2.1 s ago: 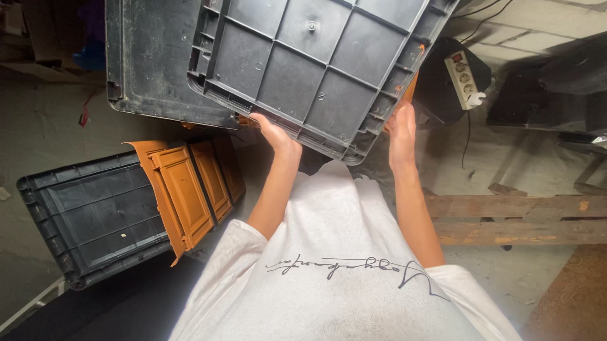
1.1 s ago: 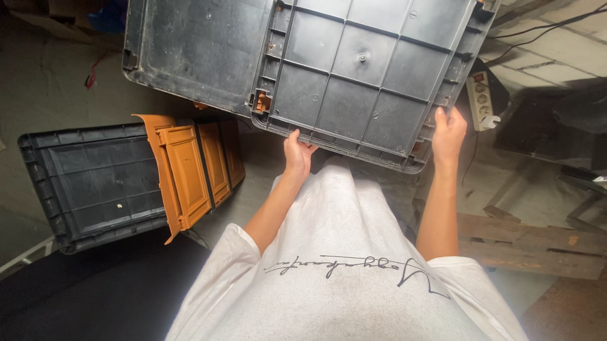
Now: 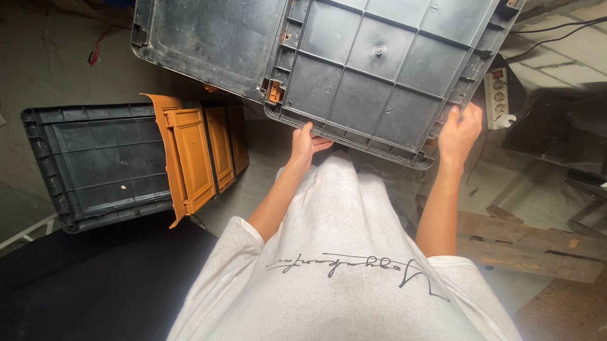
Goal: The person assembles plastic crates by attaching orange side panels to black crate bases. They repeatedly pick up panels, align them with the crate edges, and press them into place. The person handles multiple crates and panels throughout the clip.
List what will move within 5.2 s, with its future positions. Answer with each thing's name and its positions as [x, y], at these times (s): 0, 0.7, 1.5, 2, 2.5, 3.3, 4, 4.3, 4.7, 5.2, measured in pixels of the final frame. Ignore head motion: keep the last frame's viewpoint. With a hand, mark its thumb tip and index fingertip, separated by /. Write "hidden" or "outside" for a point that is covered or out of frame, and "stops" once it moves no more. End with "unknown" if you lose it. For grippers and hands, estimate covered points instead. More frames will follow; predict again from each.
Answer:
black ribbed crate base: [378, 52] [385, 54] [379, 54] [375, 48] [371, 35] [371, 33] [374, 32] [383, 27] [390, 15] [380, 12]
left hand: [310, 122]/[323, 125] [319, 125]/[329, 134] [320, 120]/[340, 135] [376, 143]/[379, 150] [390, 128]/[389, 129] [389, 133]/[393, 137] [395, 134]/[390, 137] [383, 130]/[381, 143] [332, 22]/outside outside
right hand: [456, 108]/[458, 99] [460, 111]/[457, 110] [444, 140]/[442, 135] [435, 136]/[430, 141] [439, 123]/[431, 116] [433, 120]/[430, 114] [435, 121]/[433, 113] [439, 117]/[449, 109] [450, 49]/[494, 22] [442, 32]/[481, 7]

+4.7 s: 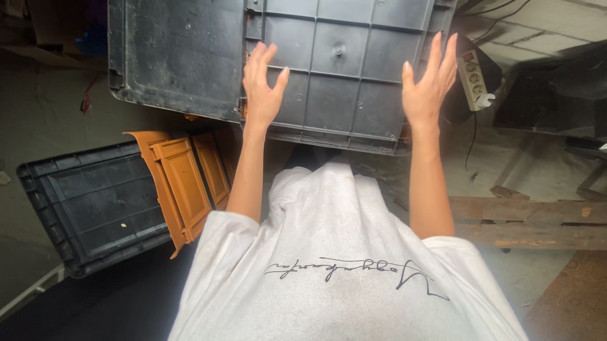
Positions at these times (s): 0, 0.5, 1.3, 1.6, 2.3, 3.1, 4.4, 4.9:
black ribbed crate base: [339, 52] [330, 49] [324, 46] [324, 45] [327, 43] [326, 49] [326, 63] [322, 57]
left hand: [285, 71]/[271, 47] [261, 35]/[227, 3] outside outside outside outside outside outside
right hand: [406, 68]/[440, 36] [396, 50]/[425, 21] outside outside outside outside outside outside

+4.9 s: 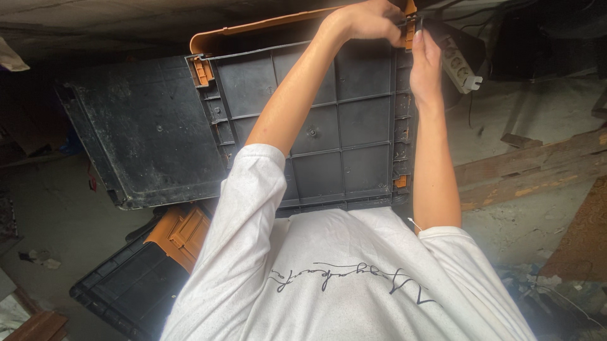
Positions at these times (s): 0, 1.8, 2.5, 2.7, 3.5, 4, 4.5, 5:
black ribbed crate base: [312, 132] [327, 80] [319, 87] [313, 93] [323, 78] [305, 65] stops
left hand: [396, 44]/[402, 13] [176, 62]/[173, 41] [197, 144]/[202, 132] [198, 163]/[205, 146] [219, 179]/[225, 178] [298, 182]/[267, 152] [314, 162]/[284, 135] [344, 158]/[325, 125]
right hand: [419, 32]/[402, 27] [191, 26]/outside [184, 33]/[182, 9] [187, 67]/[187, 51] [296, 156]/[287, 148] [373, 193]/[395, 176] [368, 180]/[402, 159] [405, 156]/[438, 137]

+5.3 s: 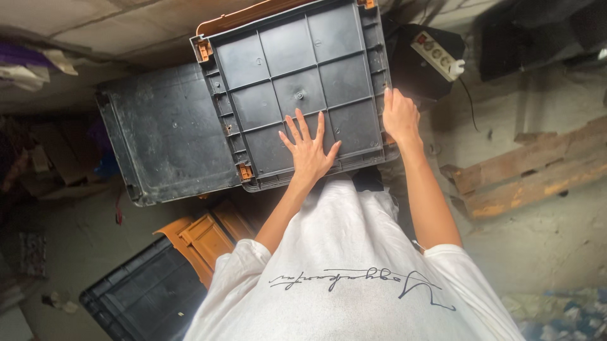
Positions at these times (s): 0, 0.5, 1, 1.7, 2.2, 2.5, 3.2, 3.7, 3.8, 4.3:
black ribbed crate base: [299, 95] [299, 95] [309, 91] [310, 89] [307, 91] [308, 88] [310, 84] [308, 82] stops
left hand: [339, 143]/[320, 113] [336, 61]/[318, 41] outside outside outside outside outside stops
right hand: [388, 91]/[391, 97] [400, 40]/[406, 32] outside outside outside outside outside [380, 1]/outside [380, 2]/outside outside/[386, 5]

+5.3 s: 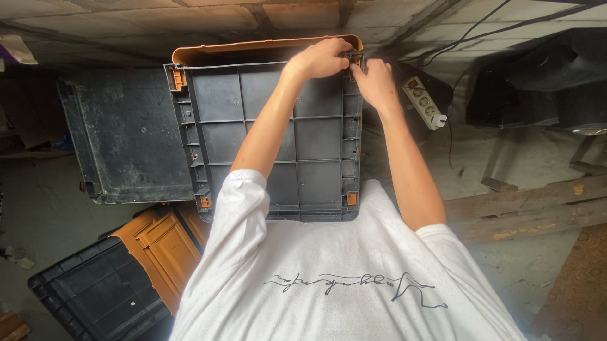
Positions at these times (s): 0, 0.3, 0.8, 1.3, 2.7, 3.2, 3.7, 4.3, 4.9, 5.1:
left hand: [344, 62]/[350, 52] [329, 113]/[335, 79] [305, 180]/[306, 156] [278, 213]/[254, 195] outside outside [191, 339]/outside [123, 337]/outside [98, 335]/[107, 328] [90, 340]/[102, 332]
right hand: [352, 65]/[364, 74] [358, 118]/[366, 97] [384, 173]/[380, 161] [344, 215]/[364, 191] [251, 320]/[231, 292] [223, 307]/[197, 286] [187, 317]/[160, 299] [153, 339]/[136, 316] [158, 315]/[156, 295] [163, 294]/[167, 278]

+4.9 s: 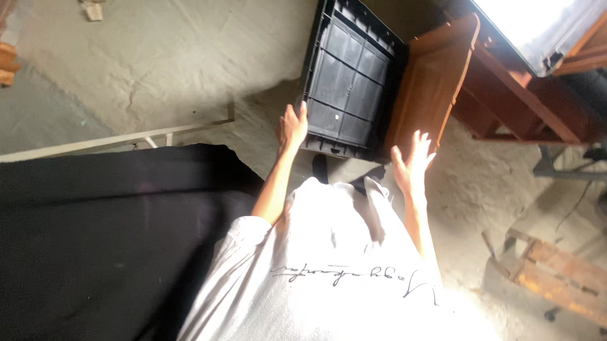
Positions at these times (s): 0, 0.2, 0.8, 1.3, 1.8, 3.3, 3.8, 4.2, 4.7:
orange side panel: [434, 90] [434, 90] [421, 88] [420, 121] [431, 131] [548, 188] outside outside outside
left hand: [304, 103]/[292, 106] [298, 100]/[289, 105] [289, 98]/[283, 105] [291, 95]/[288, 98] [356, 108]/[352, 115] [582, 145]/[579, 144] outside outside outside
right hand: [394, 151]/[420, 132] [409, 137]/[438, 128] [432, 127]/[430, 130] [443, 172]/[436, 173] [463, 194]/[454, 188] outside/[589, 232] outside outside outside

